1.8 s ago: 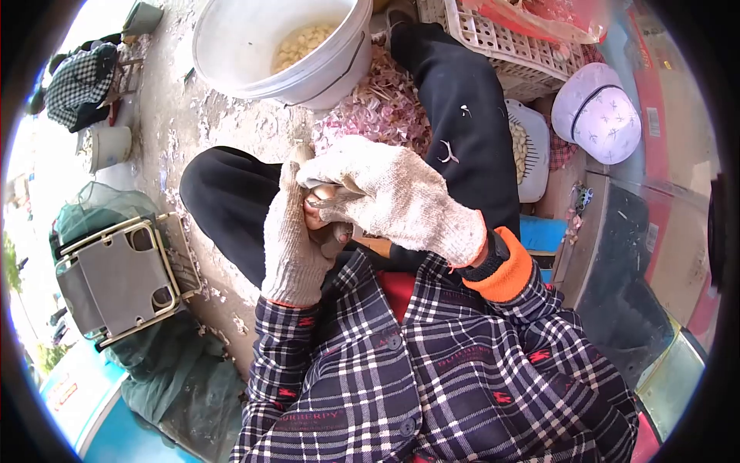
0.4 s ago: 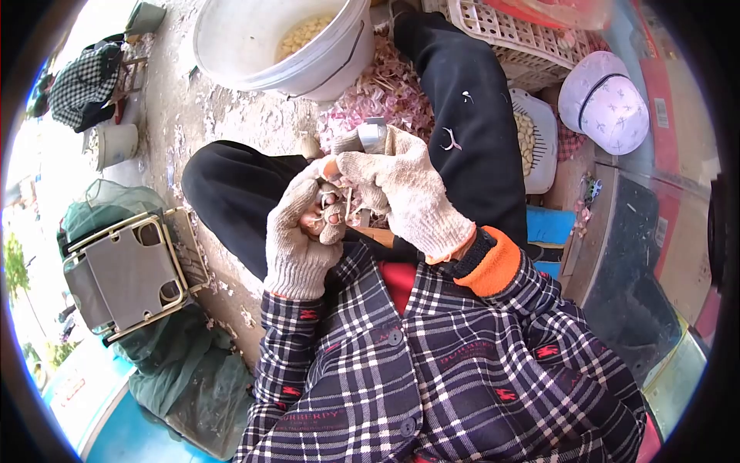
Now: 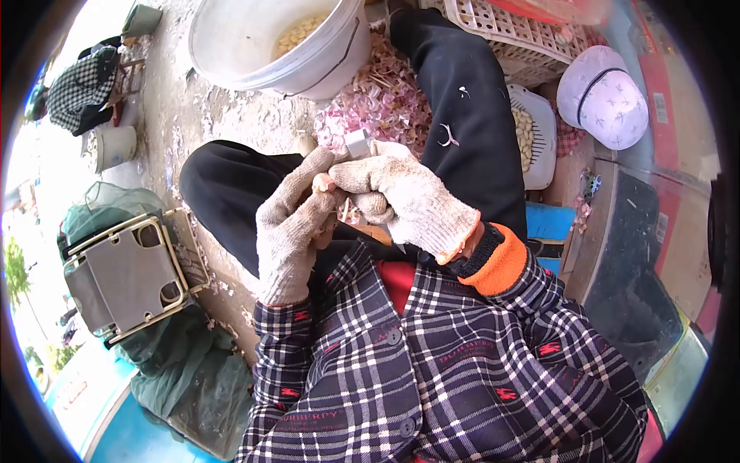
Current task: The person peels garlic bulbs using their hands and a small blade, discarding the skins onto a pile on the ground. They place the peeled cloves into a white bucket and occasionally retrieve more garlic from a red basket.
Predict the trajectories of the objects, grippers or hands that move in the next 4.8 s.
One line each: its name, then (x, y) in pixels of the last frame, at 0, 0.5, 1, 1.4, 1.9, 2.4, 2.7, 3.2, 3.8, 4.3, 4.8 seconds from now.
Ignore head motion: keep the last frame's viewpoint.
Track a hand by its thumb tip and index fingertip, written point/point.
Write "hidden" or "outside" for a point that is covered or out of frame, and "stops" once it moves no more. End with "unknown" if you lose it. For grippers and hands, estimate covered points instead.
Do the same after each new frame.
small metal peeling blade: (360, 144) (330, 199) (334, 215) (343, 197) (338, 202) (332, 185) (343, 184) (361, 183) (353, 166) (352, 188) (360, 182)
plump garlic clove: (324, 183) (310, 190) (317, 212) (328, 189) (308, 186) (315, 187) (326, 200) (311, 187) (328, 182) (332, 200) (345, 196)
pink garlic bulb piece: (308, 228) (308, 241) (305, 236) (303, 232) (300, 227) (304, 230) (306, 232) (311, 236) (329, 230) (315, 242) (312, 246)
left hand: (319, 189)/(322, 157) (315, 191)/(318, 174) (320, 219)/(321, 190) (330, 192)/(336, 173) (280, 178)/(329, 172) (325, 191)/(314, 163) (330, 206)/(328, 167) (308, 193)/(326, 161) (324, 181)/(333, 155) (312, 193)/(330, 175) (335, 191)/(342, 184)
right hand: (338, 171)/(328, 173) (339, 200)/(344, 185) (342, 221)/(334, 203) (347, 196)/(345, 194) (338, 202)/(332, 199) (348, 200)/(345, 179) (355, 211)/(352, 195) (362, 185)/(364, 173) (337, 188)/(346, 186) (342, 207)/(344, 195) (345, 206)/(349, 195)

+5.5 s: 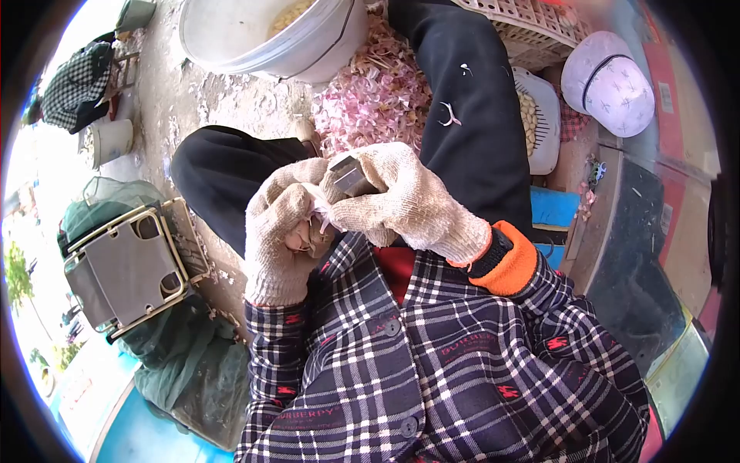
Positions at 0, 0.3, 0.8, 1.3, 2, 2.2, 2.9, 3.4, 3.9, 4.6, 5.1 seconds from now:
small metal peeling blade: (349, 179) (370, 174) (324, 178) (347, 161) (358, 151) (395, 100) outside (350, 110) (353, 138) (331, 188) (334, 171)
plump garlic clove: (313, 194) (284, 177) (305, 174) (320, 185) hidden hidden (266, 4) hidden hidden hidden hidden
slender garlic clove: hidden hidden hidden hidden hidden hidden (299, 128) (329, 147) (305, 159) (315, 188) (311, 172)
pink garlic bulb piece: (301, 237) (283, 228) (301, 223) (306, 236) (330, 238) (314, 221) (284, 194) (323, 217) (307, 229) (300, 235) (312, 229)
left hand: (293, 191)/(319, 161) (268, 177)/(301, 151) (284, 166)/(304, 150) (302, 177)/(320, 162) (346, 174)/(334, 130) (311, 165)/(318, 124) (281, 139)/(298, 105) (318, 152)/(333, 139) (292, 158)/(316, 135) (298, 173)/(320, 160) (311, 157)/(325, 144)
right hand: (327, 206)/(330, 202) (339, 226)/(343, 215) (338, 196)/(332, 170) (352, 168)/(353, 160) (343, 179)/(343, 178) (361, 131)/(360, 135) (311, 4)/(293, 15) (334, 136)/(339, 118) (359, 148)/(362, 148) (332, 186)/(360, 209) (331, 170)/(341, 171)

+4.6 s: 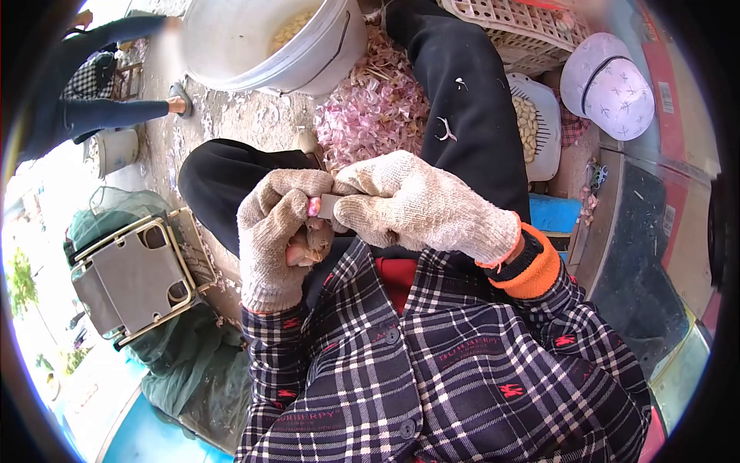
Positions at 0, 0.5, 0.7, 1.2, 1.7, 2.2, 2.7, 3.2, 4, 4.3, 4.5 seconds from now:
small metal peeling blade: (330, 206) (332, 189) (330, 187) (341, 181) (335, 193) (347, 190) (336, 189) (330, 203) (366, 157) stops
slender garlic clove: (314, 206) (310, 191) (309, 185) (313, 179) (320, 191) (335, 195) (325, 198) (306, 193) (324, 188) (322, 191) hidden
pink garlic bulb piece: (302, 251) (313, 244) (302, 245) (306, 241) (313, 244) (332, 253) (326, 251) (298, 251) (317, 253) (311, 256) (319, 240)
left hand: (298, 193)/(320, 179) (310, 176)/(324, 163) (291, 174)/(317, 164) (289, 172)/(313, 160) (303, 176)/(321, 174) (328, 184)/(339, 178) (312, 181)/(330, 175) (281, 186)/(302, 171) (314, 190)/(318, 169) (311, 194)/(324, 174) (329, 180)/(346, 176)
right hand: (330, 205)/(358, 225) (330, 188)/(340, 189) (331, 192)/(339, 207) (347, 199)/(356, 176) (343, 208)/(347, 191) (345, 201)/(351, 194) (340, 200)/(344, 189) (328, 209)/(345, 205) (349, 188)/(353, 183) (354, 195)/(363, 165) (350, 186)/(355, 185)

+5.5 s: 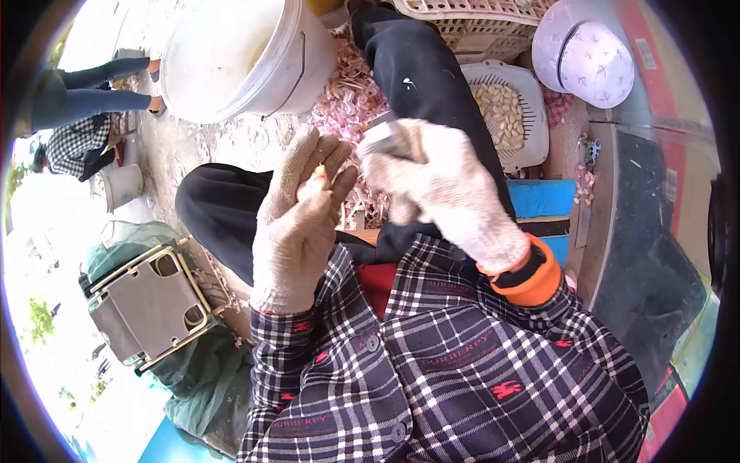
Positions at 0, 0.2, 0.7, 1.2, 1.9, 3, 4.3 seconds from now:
small metal peeling blade: (385, 137) (335, 166) (341, 147) (340, 143) (300, 185) (303, 159) (315, 174)
pink garlic bulb piece: (314, 185) (316, 206) (311, 175) (303, 193) hidden (297, 217) (291, 204)
left hand: (320, 185)/(314, 132) (346, 214)/(313, 145) (318, 192)/(296, 154) (273, 182)/(298, 174) (268, 190)/(279, 182) (292, 207)/(298, 171) (270, 191)/(289, 193)
right hand: (372, 160)/(371, 159) (322, 191)/(328, 194) (323, 174)/(314, 178) (315, 170)/(322, 170) (284, 200)/(291, 195) (285, 192)/(299, 164) (291, 187)/(294, 194)

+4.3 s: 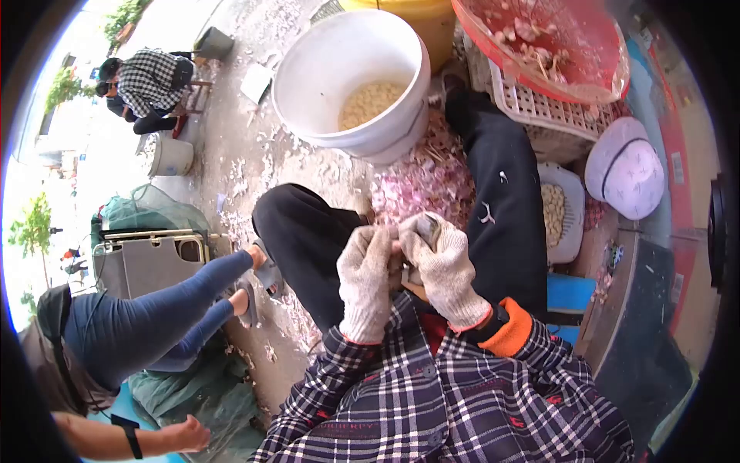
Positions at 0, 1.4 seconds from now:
small metal peeling blade: (423, 228) (390, 251)
pink garlic bulb piece: (395, 245) (374, 249)
left hand: (383, 229)/(394, 236) (357, 235)/(376, 239)
right hand: (401, 232)/(399, 238) (392, 266)/(395, 246)

